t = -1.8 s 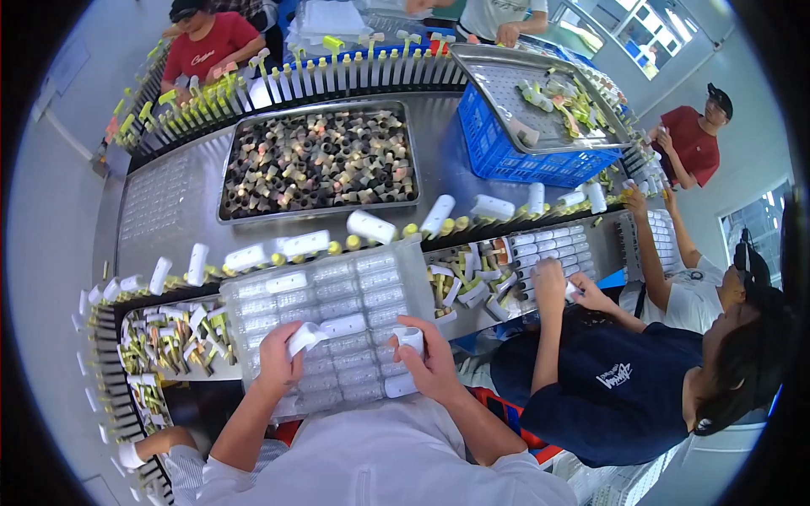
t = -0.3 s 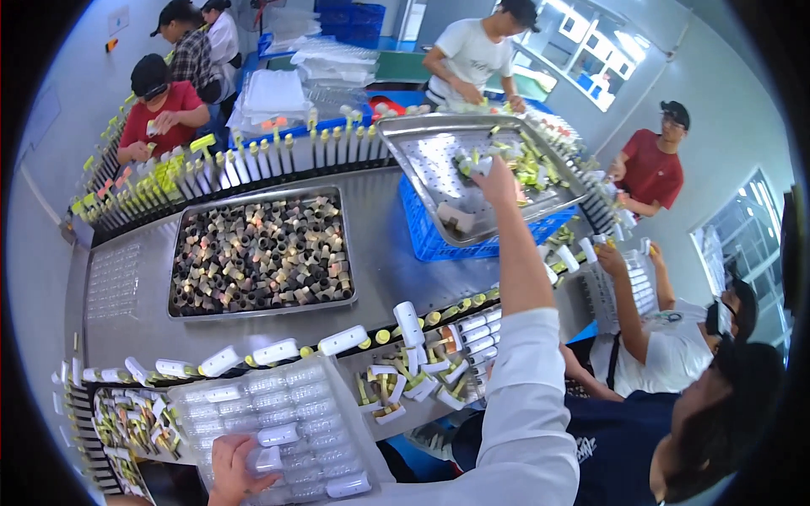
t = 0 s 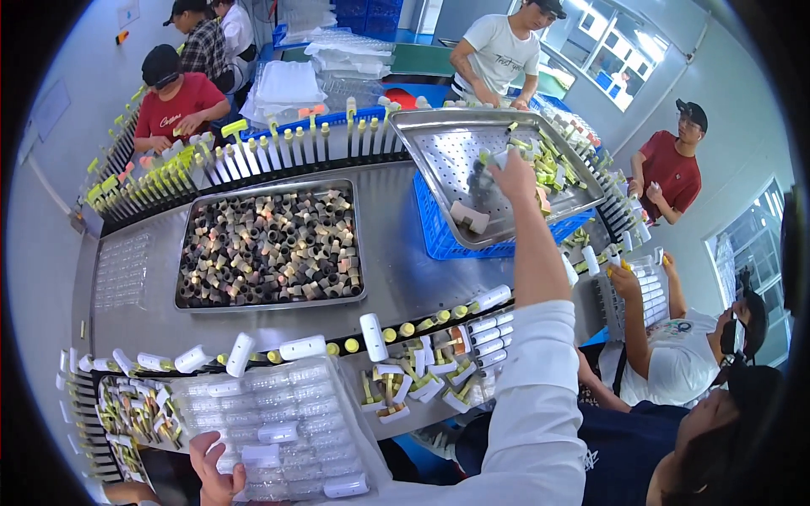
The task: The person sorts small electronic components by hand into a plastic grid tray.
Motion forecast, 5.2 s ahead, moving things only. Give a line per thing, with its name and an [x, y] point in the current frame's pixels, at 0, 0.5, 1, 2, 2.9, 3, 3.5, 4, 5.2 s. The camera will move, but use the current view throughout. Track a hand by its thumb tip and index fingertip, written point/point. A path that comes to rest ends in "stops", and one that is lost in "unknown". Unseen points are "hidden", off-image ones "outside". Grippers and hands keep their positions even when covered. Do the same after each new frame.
white plastic shell: [500, 159] [447, 317] [324, 485] [480, 369] hidden hidden hidden hidden hidden
white plastic shell: [261, 455] [261, 455] [261, 455] [261, 455] [261, 455] [261, 455] [245, 456] [234, 429] [205, 468]
yellow-green plastic holder: [483, 162] [405, 328] [317, 479] [475, 364] hidden hidden hidden hidden hidden
yellow-green plastic holder: hidden hidden hidden hidden hidden hidden [467, 199] [370, 326] [226, 468]
left hand: [239, 465]/[218, 445] [289, 406]/[271, 364] [314, 492]/[296, 483] [289, 453]/[284, 416] [291, 449]/[283, 422] [290, 453]/[277, 431] [270, 478]/[243, 443] [196, 396]/[234, 387] [184, 433]/[223, 438]
right hand: [492, 167]/[509, 160] [417, 334]/[428, 300] [314, 498]/[320, 476] [471, 364]/[484, 363] [476, 372]/[484, 362] [473, 370]/[481, 361] [454, 195]/[469, 170] [369, 354]/[375, 331] [261, 487]/[245, 487]

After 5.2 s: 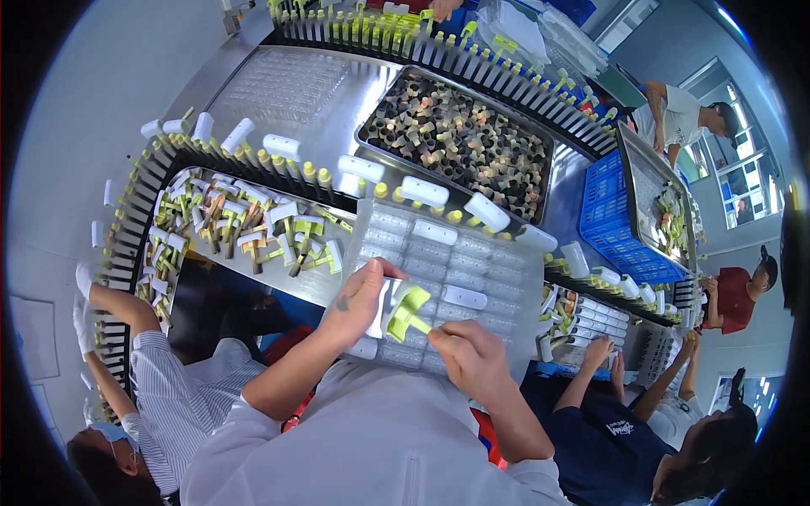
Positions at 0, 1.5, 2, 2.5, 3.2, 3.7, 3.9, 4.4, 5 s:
white plastic shell: [383, 305] [226, 240] [253, 218] hidden hidden hidden hidden hidden hidden
yellow-green plastic holder: [408, 312] [231, 245] [252, 226] hidden hidden hidden hidden hidden hidden
yellow-green plastic holder: hidden hidden hidden hidden hidden hidden hidden [639, 208] [496, 305]
yellow-green and brown stem: hidden hidden hidden hidden hidden hidden [288, 261] [360, 297] [452, 325]
left hand: [373, 257]/[399, 282] [234, 241]/[228, 240] [258, 213]/[251, 204] [328, 230]/[329, 224] [306, 223]/[309, 212] [293, 249]/[290, 235] [288, 269]/[293, 262] [367, 306]/[367, 307] [459, 334]/[440, 336]
right hand: [440, 344]/[433, 338] [456, 282]/[456, 257] [467, 305]/[473, 288] [457, 308]/[463, 289] [450, 306]/[458, 288] [459, 309]/[462, 291] [589, 253]/[593, 243] [645, 201]/[636, 199] [500, 316]/[493, 293]

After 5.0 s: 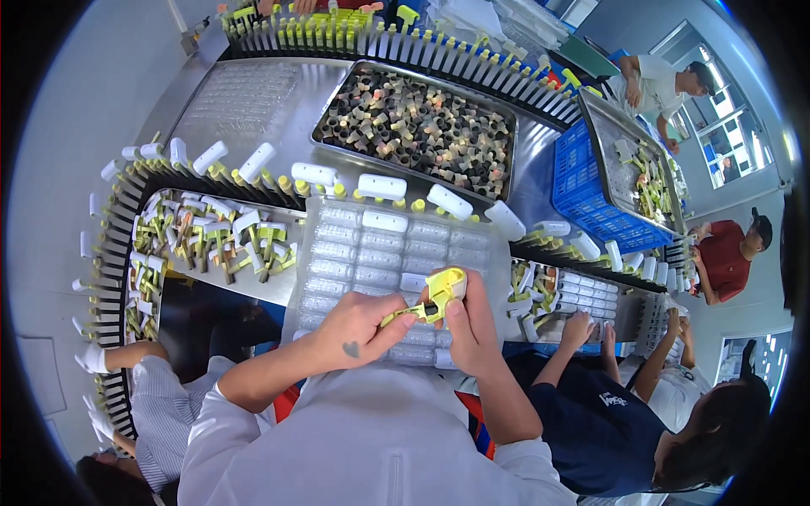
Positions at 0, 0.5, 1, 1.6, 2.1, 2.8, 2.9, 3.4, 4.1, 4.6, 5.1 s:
white plastic shell: [445, 359] [447, 358] [448, 356] [421, 331] [374, 310] [242, 251] [242, 252] [242, 247] [242, 247] hidden hidden
yellow-green plastic holder: [444, 288] [432, 349] [373, 273] [399, 328] [355, 309] [235, 256] [235, 258] [239, 252] [239, 252] hidden hidden
yellow-green and brown stem: [402, 314] [407, 358] [356, 289] [374, 339] [344, 326] [237, 269] [237, 271] hidden hidden hidden hidden
yellow-green and brown stem: hidden hidden hidden hidden hidden hidden hidden hidden hidden [530, 226] [641, 176]
left hand: [411, 322]/[393, 325] [404, 374]/[395, 361] [353, 290]/[353, 311] [385, 342]/[366, 350] [342, 330]/[345, 333] [243, 268]/[239, 268] [244, 268]/[239, 267] [242, 271]/[227, 263] [307, 282]/[284, 260] [266, 276]/[252, 264] [223, 296]/[201, 286]
right hand: [450, 300]/[442, 276] [417, 367]/[432, 334] [461, 372]/[462, 352] [419, 338]/[422, 301] [396, 328]/[390, 294] [299, 233]/[301, 230] [301, 231]/[304, 229] [305, 233]/[309, 232] [283, 236]/[287, 235] [544, 212]/[536, 206] [619, 159]/[628, 166]

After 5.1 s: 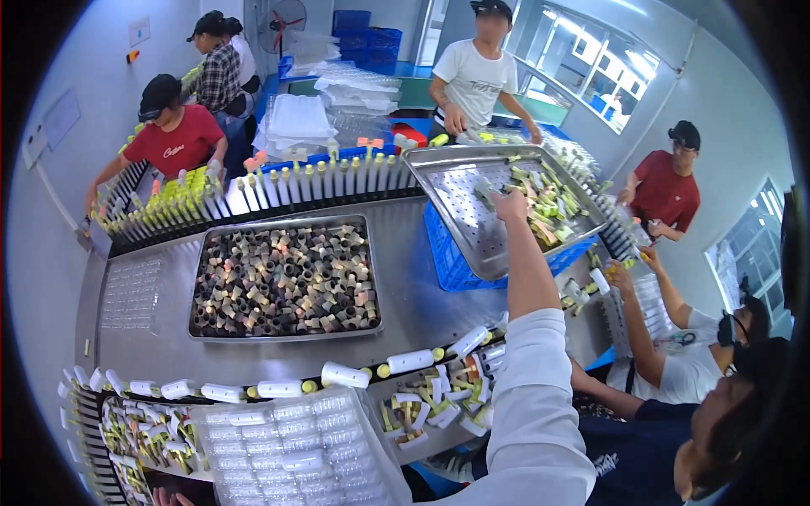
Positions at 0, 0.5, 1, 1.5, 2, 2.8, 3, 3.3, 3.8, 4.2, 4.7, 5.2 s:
white plastic shell: [302, 464] [302, 464] [302, 464] [302, 464] [302, 464] [286, 464] [274, 491] [272, 502] [182, 439] hidden hidden hidden
yellow-green plastic holder: [489, 195] [270, 236] [228, 457] [237, 495] outside [251, 481] [264, 486] [271, 501] [185, 442] hidden hidden hidden
yellow-green and brown stem: [509, 192] [290, 258] [285, 477] outside outside [250, 497] [258, 501] outside hidden hidden hidden hidden
left hand: [177, 501]/[159, 497] [165, 429]/[175, 393] [191, 446]/[246, 443] outside/[248, 492] outside [252, 497]/[254, 491] [265, 503]/[263, 498] outside/[267, 505] [199, 446]/[199, 449] [200, 439]/[202, 439] [215, 468]/[206, 446] [250, 444]/[242, 427]
right hand: [475, 192]/[490, 191] [302, 272]/[300, 241] [282, 488]/[260, 451] outside/[268, 503] outside [293, 469]/[291, 458] [284, 490]/[277, 473] [285, 500]/[277, 479] [303, 492]/[294, 481] [323, 497]/[316, 485] [388, 457]/[393, 458] [401, 474]/[406, 472]

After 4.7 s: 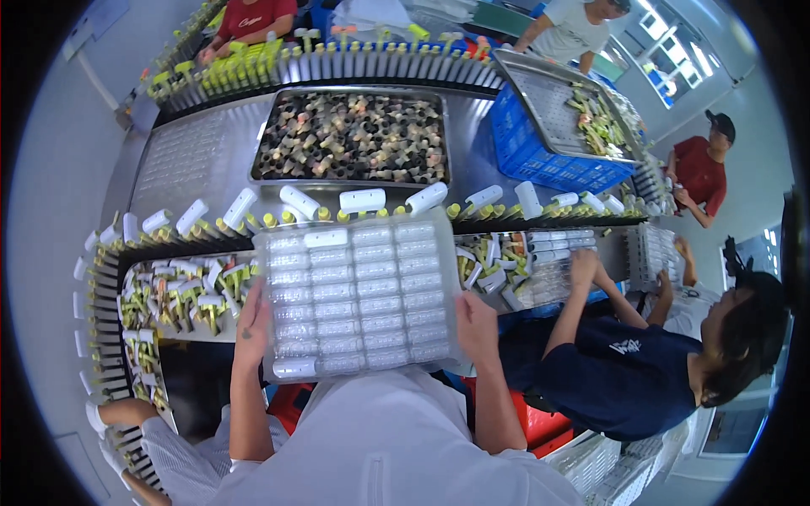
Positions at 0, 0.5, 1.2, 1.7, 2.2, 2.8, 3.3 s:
clear plastic grid tray: [359, 297] [375, 301] [390, 306] [466, 305] [639, 463] outside hidden
white plastic shell: [325, 238] [341, 242] [291, 387] [351, 364] [562, 415] [588, 502] [568, 428]
white plastic shell: [295, 368] [295, 368] [311, 378] [408, 429] [523, 464] outside [515, 441]
left hand: [270, 302]/[263, 280] [331, 264]/[331, 242] [293, 381]/[296, 360] [336, 354]/[359, 343] [523, 448]/[554, 451] outside [528, 438]/[554, 435]
right hand: [459, 301]/[459, 305] [472, 316]/[474, 317] [506, 326]/[499, 322] [572, 373]/[570, 368] outside outside outside

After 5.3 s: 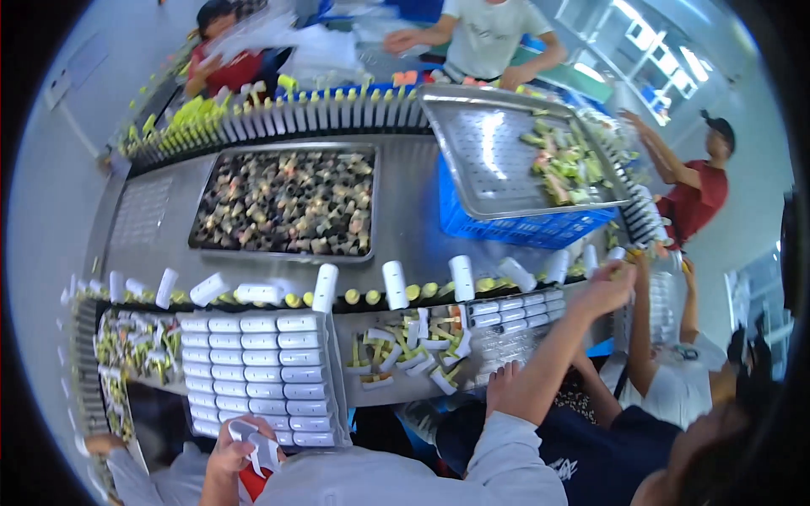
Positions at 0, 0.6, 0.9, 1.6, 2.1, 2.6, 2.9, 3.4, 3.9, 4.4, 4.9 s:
white plastic shell: [243, 433] [239, 454] [247, 449] [249, 376] [212, 382] [212, 382] [212, 382] [212, 382] [212, 382] [239, 380] [264, 376]
white plastic shell: [263, 453] [256, 465] [257, 461] [239, 420] [226, 381] [219, 425] [250, 427] [240, 393] [244, 405] [185, 336] hidden
yellow-green plastic holder: hidden hidden [564, 190] [291, 368] [227, 393] [225, 429] [256, 422] [251, 399] [246, 411] [186, 342] hidden
yellow-green and brown stem: [626, 258] [606, 213] [542, 249] [311, 348] [258, 386] [256, 451] [276, 450] [279, 420] [265, 430] [191, 359] hidden
left hand: [249, 446]/[266, 437] [243, 464]/[262, 450] [246, 450]/[258, 438] [271, 381]/[253, 358] [211, 379]/[243, 383] [216, 424]/[228, 417] [244, 430]/[251, 416] [222, 383]/[248, 386] [221, 408]/[247, 399] [186, 343]/[182, 335] [191, 339]/[178, 324]
right hand: [631, 265]/[615, 264] [602, 197]/[586, 209] [565, 201]/[576, 195] [298, 355]/[305, 348] [257, 395]/[260, 387] [249, 455]/[254, 449] [264, 450]/[271, 445] [267, 417]/[270, 411] [258, 430]/[261, 425] [263, 386]/[264, 364] [278, 380]/[286, 360]

